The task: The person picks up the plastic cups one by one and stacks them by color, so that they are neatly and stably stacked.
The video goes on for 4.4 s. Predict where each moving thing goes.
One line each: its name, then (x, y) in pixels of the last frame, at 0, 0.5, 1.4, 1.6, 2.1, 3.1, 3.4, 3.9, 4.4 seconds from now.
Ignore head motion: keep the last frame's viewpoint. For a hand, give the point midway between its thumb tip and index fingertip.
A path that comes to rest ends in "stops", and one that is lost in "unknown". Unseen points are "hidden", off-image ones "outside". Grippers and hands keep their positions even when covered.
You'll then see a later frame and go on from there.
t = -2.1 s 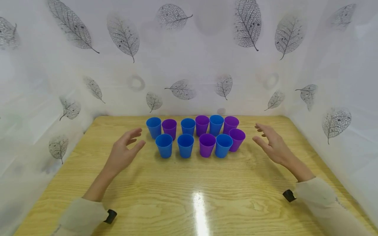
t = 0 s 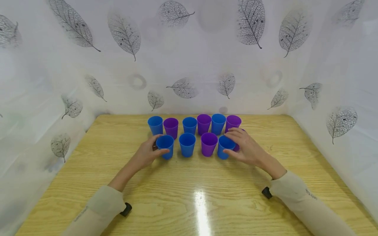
blue plastic cup: (165, 147) (163, 150) (170, 159) (176, 162) (188, 167) (188, 172) stops
blue plastic cup: (226, 147) (228, 149) (225, 153) (223, 152) (220, 151) (191, 152) (189, 160) (189, 163) (188, 163)
left hand: (165, 142) (163, 146) (170, 156) (177, 159) (189, 165) (191, 166) stops
right hand: (225, 144) (226, 146) (223, 150) (222, 149) (218, 149) (189, 149) (187, 155) (200, 140) (216, 126)

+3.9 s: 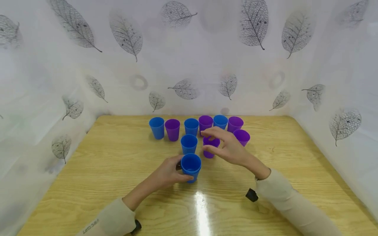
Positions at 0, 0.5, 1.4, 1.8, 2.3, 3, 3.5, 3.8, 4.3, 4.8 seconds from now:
blue plastic cup: (220, 123) (220, 123) (220, 123) (220, 123) (219, 125) (221, 121) (224, 118) (228, 118) (237, 122) (240, 137)
right hand: (203, 142) (218, 127) (222, 119) (219, 120) (218, 122) (221, 117) (225, 113) (228, 112) (237, 117) (239, 132)

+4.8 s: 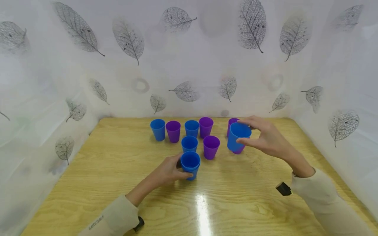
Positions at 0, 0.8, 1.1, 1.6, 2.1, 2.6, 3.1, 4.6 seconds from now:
blue plastic cup: (239, 137) (226, 155) (222, 159) (212, 161) (194, 159) (190, 150) (190, 159) (190, 159)
right hand: (238, 133) (224, 153) (220, 156) (209, 159) (191, 155) (187, 147) (191, 149) (200, 122)

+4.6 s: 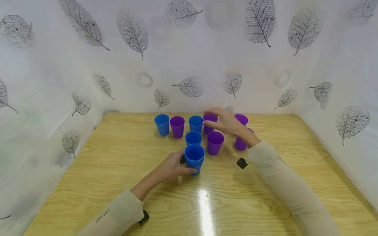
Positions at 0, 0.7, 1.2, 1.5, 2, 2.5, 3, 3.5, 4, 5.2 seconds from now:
blue plastic cup: (196, 124) (196, 124) (196, 124) (196, 124) (195, 124) (196, 121) (201, 117) (209, 121) (216, 129) (216, 155)
right hand: (204, 118) (198, 119) (196, 121) (195, 122) (194, 123) (195, 117) (203, 111) (211, 114) (219, 123) (216, 149)

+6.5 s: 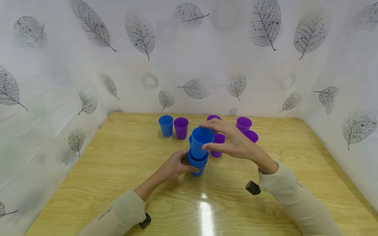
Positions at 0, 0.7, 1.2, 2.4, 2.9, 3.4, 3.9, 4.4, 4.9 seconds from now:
blue plastic cup: (201, 143) (198, 153) stops
blue plastic cup: (191, 140) (191, 140) (191, 140) (197, 136) (196, 135) (199, 130) (204, 124) (208, 123) (216, 126)
right hand: (202, 138) (204, 137) (204, 137) (196, 136) (196, 133) (199, 126) (203, 119) (208, 118) (216, 121)

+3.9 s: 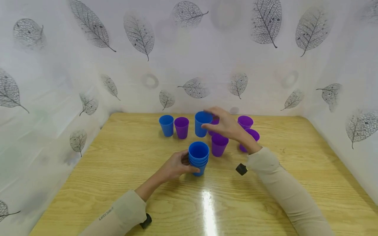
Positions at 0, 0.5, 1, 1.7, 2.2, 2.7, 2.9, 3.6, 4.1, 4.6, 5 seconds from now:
blue plastic cup: (203, 124) (206, 123) (215, 127) (219, 138) (207, 139) (197, 140) (196, 140) (197, 148) stops
right hand: (203, 119) (208, 118) (216, 121) (221, 133) (210, 134) (200, 135) (198, 135) (199, 139) (202, 142) (203, 145) (201, 151)

